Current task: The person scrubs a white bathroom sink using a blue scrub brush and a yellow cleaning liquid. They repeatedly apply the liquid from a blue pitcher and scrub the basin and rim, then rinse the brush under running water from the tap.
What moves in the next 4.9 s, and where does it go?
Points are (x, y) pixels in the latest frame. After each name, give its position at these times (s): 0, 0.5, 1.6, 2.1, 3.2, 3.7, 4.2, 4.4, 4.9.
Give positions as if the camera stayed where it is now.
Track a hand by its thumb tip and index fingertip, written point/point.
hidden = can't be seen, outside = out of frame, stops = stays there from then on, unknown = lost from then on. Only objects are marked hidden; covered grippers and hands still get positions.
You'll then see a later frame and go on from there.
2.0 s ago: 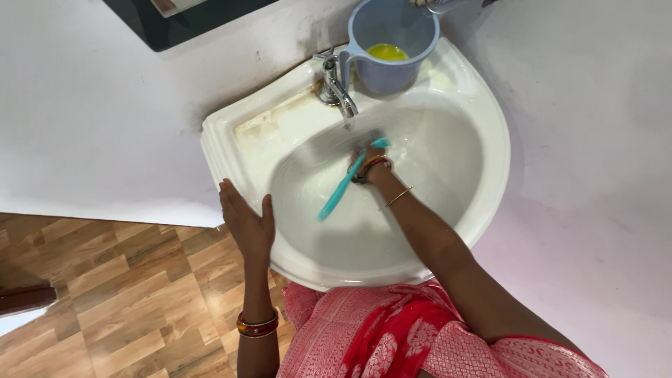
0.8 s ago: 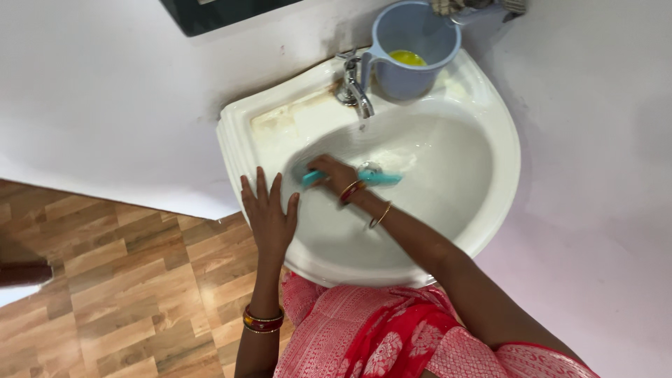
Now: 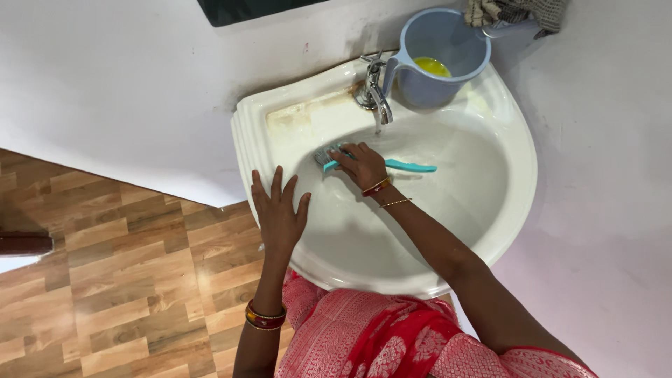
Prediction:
turquoise scrub brush: (378, 163) (375, 179) (397, 234) (419, 232) (489, 195) (468, 202) (458, 193) (409, 215) (419, 199)
left hand: (308, 193)/(294, 177) (309, 193)/(295, 177) (304, 197)/(291, 174) (306, 198)/(296, 174) (307, 195)/(298, 174) (311, 196)/(301, 176) (311, 196)/(302, 175) (312, 198)/(304, 178) (398, 125)/(410, 89)
right hand: (342, 172)/(335, 159) (337, 187)/(330, 173) (359, 235)/(357, 217) (372, 237)/(378, 220) (438, 218)/(433, 183) (424, 206)/(430, 169) (415, 192)/(426, 156) (370, 210)/(377, 185) (400, 201)/(387, 173)

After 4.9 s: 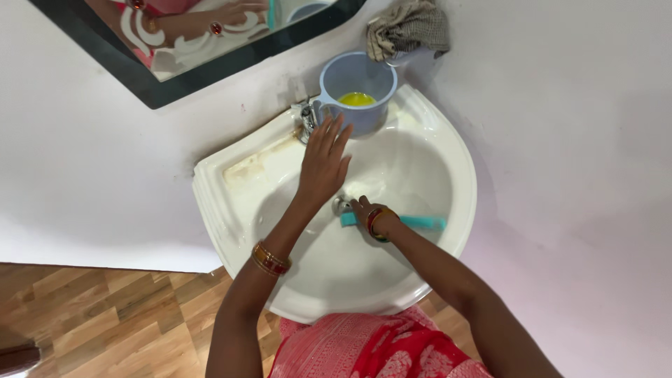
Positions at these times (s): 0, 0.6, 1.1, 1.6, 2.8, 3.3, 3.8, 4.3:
turquoise scrub brush: (392, 220) (400, 212) (364, 242) (325, 204) (305, 166) (304, 178) (304, 190) (277, 206)
left hand: (347, 160)/(348, 127) (361, 183)/(359, 155) (350, 255)/(351, 228) (319, 205)/(333, 198) (328, 174)/(329, 170) (333, 187)/(330, 179) (327, 195)/(325, 183) (305, 209)/(303, 197)
right hand: (374, 226)/(356, 203) (392, 215)/(382, 204) (365, 246)/(352, 237) (375, 221)/(343, 197) (296, 195)/(316, 202) (302, 207)/(323, 208) (302, 211)/(322, 213) (279, 228)/(301, 229)

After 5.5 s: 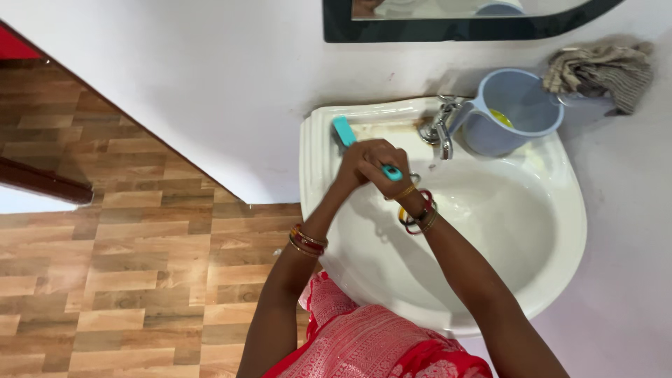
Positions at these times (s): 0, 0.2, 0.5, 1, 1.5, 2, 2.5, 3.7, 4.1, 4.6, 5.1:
turquoise scrub brush: (363, 150) (372, 182) (376, 158) (390, 162) (399, 182) (397, 177) (382, 189) (361, 166) (361, 193) (359, 205) (383, 187)
left hand: (389, 168)/(388, 157) (396, 190)/(396, 180) (401, 174)/(403, 163) (414, 180)/(417, 163) (425, 189)/(425, 177) (424, 183)/(423, 178) (407, 195)/(405, 186) (380, 190)/(386, 180) (378, 209)/(385, 202) (381, 220)/(385, 211) (404, 207)/(406, 196)
right hand: (362, 165)/(381, 173) (372, 195)/(389, 203) (374, 179)/(392, 185) (383, 184)/(404, 190) (395, 197)/(417, 204) (395, 191)/(410, 196) (382, 205)/(401, 213) (365, 192)/(373, 200) (362, 214)/(370, 220) (357, 235)/(375, 243) (370, 210)/(388, 219)

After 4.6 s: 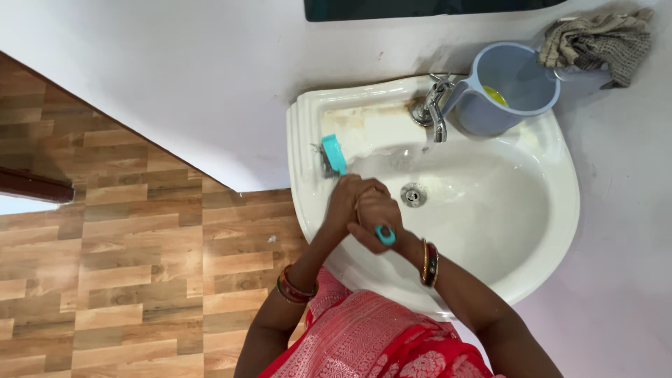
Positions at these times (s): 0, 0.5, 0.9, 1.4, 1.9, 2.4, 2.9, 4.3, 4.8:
turquoise scrub brush: (354, 189) (377, 168) (410, 146) (411, 149) (380, 160) (356, 166) (357, 168) (374, 123) (371, 146)
left hand: (377, 202)/(381, 192) (400, 187)/(401, 175) (424, 165)/(426, 155) (428, 161)/(429, 152) (400, 167)/(399, 156) (376, 172)/(378, 161) (373, 179)/(377, 166) (329, 204)/(300, 184) (327, 198)/(299, 179)
right hand: (354, 220)/(372, 226) (365, 193)/(384, 202) (383, 171)/(397, 181) (400, 175)/(412, 181) (388, 177)/(405, 185) (361, 182)/(372, 186) (367, 190)/(379, 194) (384, 121)/(389, 139) (385, 137)/(391, 154)

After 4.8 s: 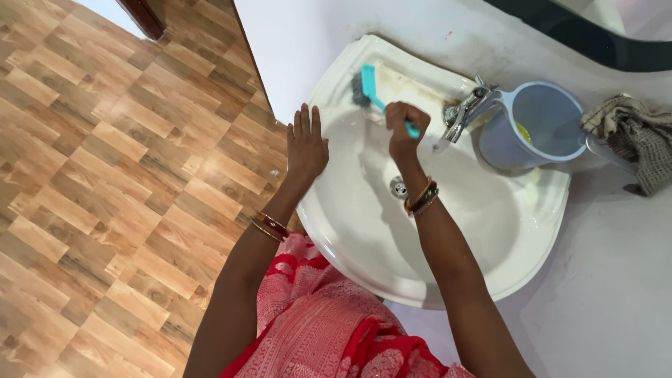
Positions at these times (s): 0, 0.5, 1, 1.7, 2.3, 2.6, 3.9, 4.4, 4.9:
turquoise scrub brush: (384, 106) (367, 102) (377, 100) (400, 106) (374, 101) (355, 107) (383, 94) (364, 102) (399, 113)
left hand: (326, 141)/(313, 108) (327, 129)/(306, 87) (327, 126)/(308, 86) (333, 123)/(308, 80) stops
right hand: (400, 105)/(396, 123) (370, 113)/(376, 127) (369, 119)/(370, 129) (392, 139)/(383, 123) (373, 140)/(369, 126) (358, 143)/(351, 133) (375, 118)/(374, 105) (375, 132)/(375, 124) (410, 128)/(417, 121)

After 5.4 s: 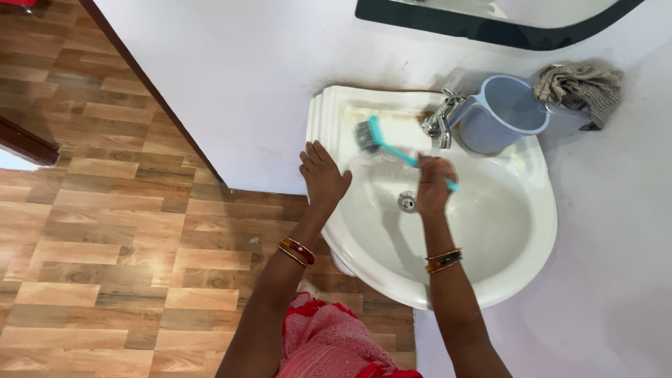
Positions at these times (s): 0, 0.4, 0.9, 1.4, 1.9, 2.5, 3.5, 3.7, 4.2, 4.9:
turquoise scrub brush: (403, 158) (418, 156) (384, 140) (377, 134) (397, 131) (390, 133) (376, 144) (378, 145) (380, 148) (412, 148)
right hand: (445, 160)/(433, 169) (410, 161)/(413, 177) (380, 143)/(391, 160) (381, 132)/(392, 154) (389, 133)/(395, 152) (382, 139)/(386, 152) (376, 145)/(384, 160) (378, 145)/(384, 163) (381, 149)/(384, 166) (402, 156)/(409, 175)

